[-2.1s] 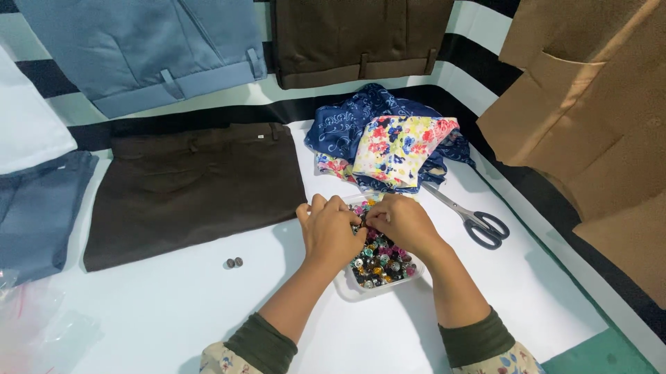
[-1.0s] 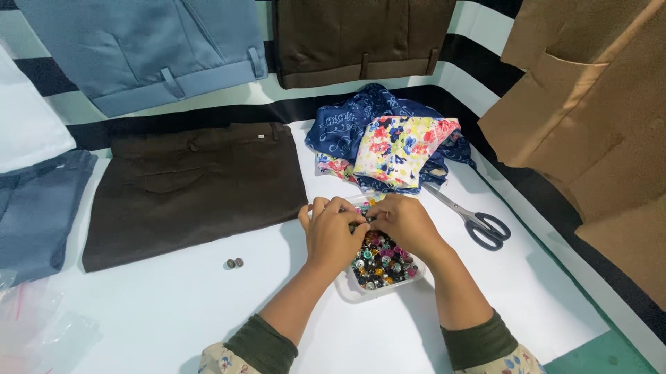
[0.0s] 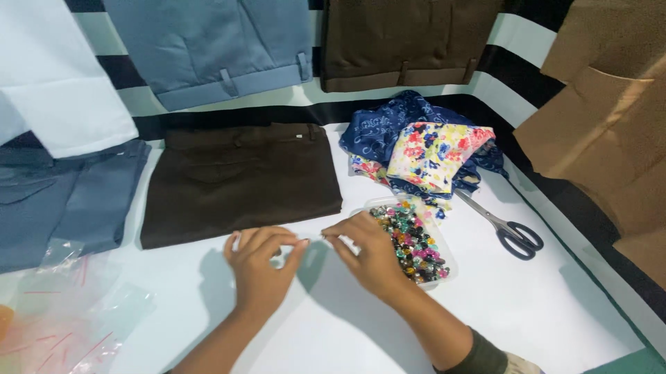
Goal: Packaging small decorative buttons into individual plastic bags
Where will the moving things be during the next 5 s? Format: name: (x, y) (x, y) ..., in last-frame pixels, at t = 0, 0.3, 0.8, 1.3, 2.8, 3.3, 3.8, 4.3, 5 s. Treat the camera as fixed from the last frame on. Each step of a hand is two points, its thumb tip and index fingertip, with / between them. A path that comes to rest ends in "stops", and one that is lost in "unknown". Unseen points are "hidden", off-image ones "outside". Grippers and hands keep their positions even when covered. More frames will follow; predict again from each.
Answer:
dark round button: (307, 241) (266, 260) (268, 260) hidden (269, 258) stops
dark round button: (324, 234) (287, 250) (278, 255) stops
left hand: (305, 242)/(298, 249) (266, 262)/(258, 270) (263, 260)/(260, 267) (272, 253)/(268, 256) (388, 228)/(389, 223) (389, 220)/(384, 226) (387, 218)/(384, 223) (388, 218)/(384, 225) (375, 237)/(370, 239)
right hand: (328, 238)/(324, 233) (289, 249)/(288, 249) (282, 255)/(283, 262) (291, 261)/(291, 263) (413, 221)/(406, 216) (412, 217)/(408, 214) (412, 216)/(411, 213) (405, 228)/(403, 220) (405, 211)/(404, 207)

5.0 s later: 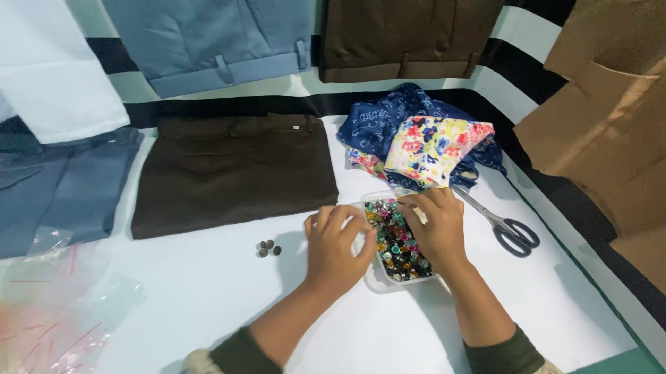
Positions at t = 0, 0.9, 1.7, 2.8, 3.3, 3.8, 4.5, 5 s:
dark round button: hidden hidden hidden hidden hidden hidden (375, 198) (344, 206)
dark round button: hidden hidden hidden hidden hidden hidden (382, 199) (352, 208)
left hand: (370, 233)/(365, 235) (257, 265)/(254, 270) (260, 259)/(259, 262) (375, 228)/(373, 220) (375, 227)/(377, 224) (378, 227)/(377, 227) (371, 200)/(370, 199) (342, 208)/(343, 205)
right hand: (401, 207)/(400, 202) (277, 261)/(279, 262) (286, 259)/(286, 267) (394, 215)/(391, 207) (394, 214)/(393, 211) (395, 211)/(392, 209) (387, 198)/(385, 195) (359, 209)/(354, 207)

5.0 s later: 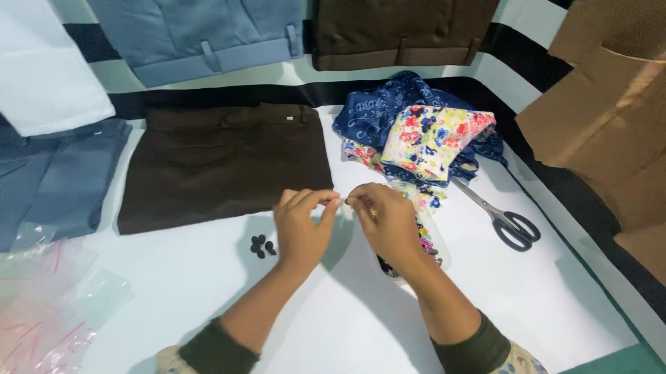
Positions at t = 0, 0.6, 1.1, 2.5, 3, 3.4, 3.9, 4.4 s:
small clear zip bag: hidden hidden hidden (102, 296) (100, 298) (119, 276) (158, 271) (195, 290)
dark round button: (339, 199) (259, 265) (262, 265) hidden hidden hidden hidden hidden
dark round button: (348, 202) (279, 259) (273, 260) (263, 268) (263, 268) (263, 268) hidden hidden
left hand: (338, 202)/(338, 198) (254, 268)/(255, 251) (256, 269)/(254, 250) (100, 320)/(97, 292) (68, 302)/(77, 275) (112, 289)/(99, 253) (144, 272)/(155, 265) (193, 273)/(178, 295)
right hand: (355, 202)/(350, 200) (283, 258)/(279, 257) (282, 258)/(274, 255) (121, 320)/(119, 297) (117, 289)/(123, 290) (137, 255)/(134, 266) (172, 273)/(164, 252) (202, 282)/(202, 276)

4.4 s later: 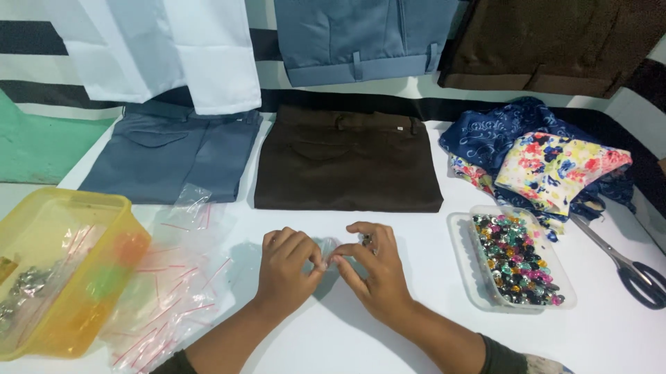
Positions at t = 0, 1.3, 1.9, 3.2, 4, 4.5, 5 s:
dark round button: hidden hidden hidden hidden (372, 260) (354, 258) hidden
dark round button: hidden hidden (363, 241) (353, 256) hidden hidden hidden
left hand: (323, 249)/(313, 265) (322, 259)/(314, 233) (343, 279)/(332, 249) (348, 280)/(341, 249) (339, 270)/(331, 243) (349, 278)/(344, 249) (345, 276)/(339, 247)
right hand: (336, 258)/(335, 253) (351, 263)/(346, 256) (366, 246)/(360, 241) (358, 260)/(359, 255) (373, 263)/(389, 265) (355, 263)/(362, 263) (376, 250)/(381, 249)

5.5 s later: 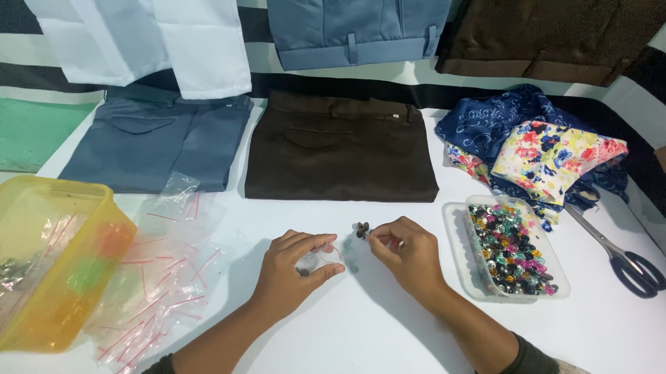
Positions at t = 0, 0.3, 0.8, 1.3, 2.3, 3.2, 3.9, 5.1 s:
dark round button: (365, 225) (365, 225) (365, 225) (365, 225) (365, 225) (365, 225) hidden (336, 232)
dark round button: (369, 236) (346, 251) hidden hidden hidden hidden hidden hidden
dark round button: (365, 238) (364, 238) (364, 239) (349, 242) hidden hidden hidden hidden
left hand: (342, 269)/(335, 238) (345, 272)/(339, 241) (343, 270)/(337, 239) (343, 270)/(337, 240) (343, 268)/(337, 238) (343, 269)/(338, 238) (343, 267)/(337, 238) (341, 260)/(331, 224)
right hand: (373, 239)/(371, 240) (352, 254)/(348, 250) (374, 240)/(373, 235) (354, 250)/(350, 242) (356, 245)/(351, 241) (365, 240)/(361, 232) (363, 232)/(358, 226) (341, 239)/(341, 223)

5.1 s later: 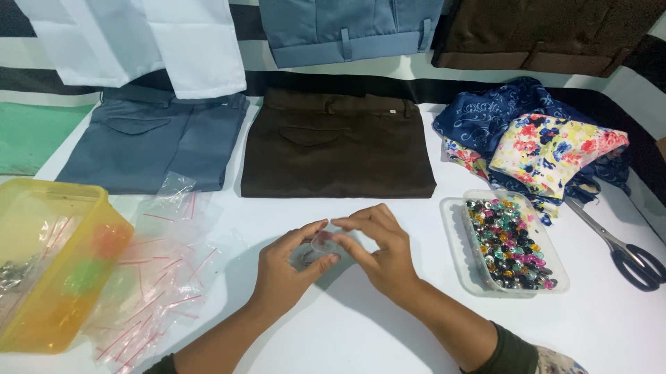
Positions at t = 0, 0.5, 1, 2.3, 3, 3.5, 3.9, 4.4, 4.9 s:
small clear zip bag: (319, 246) (309, 236) (317, 240) (316, 245) (88, 302) outside outside outside hidden
left hand: (336, 258)/(325, 222) (322, 246)/(307, 209) (330, 252)/(308, 203) (321, 247)/(316, 229) (87, 333)/(36, 278) outside outside outside (253, 246)/(251, 248)
right hand: (335, 238)/(334, 221) (358, 224)/(354, 217) (327, 232)/(315, 225) (317, 236)/(318, 220) (81, 305)/(89, 302) outside outside (26, 261)/outside (322, 251)/(312, 248)

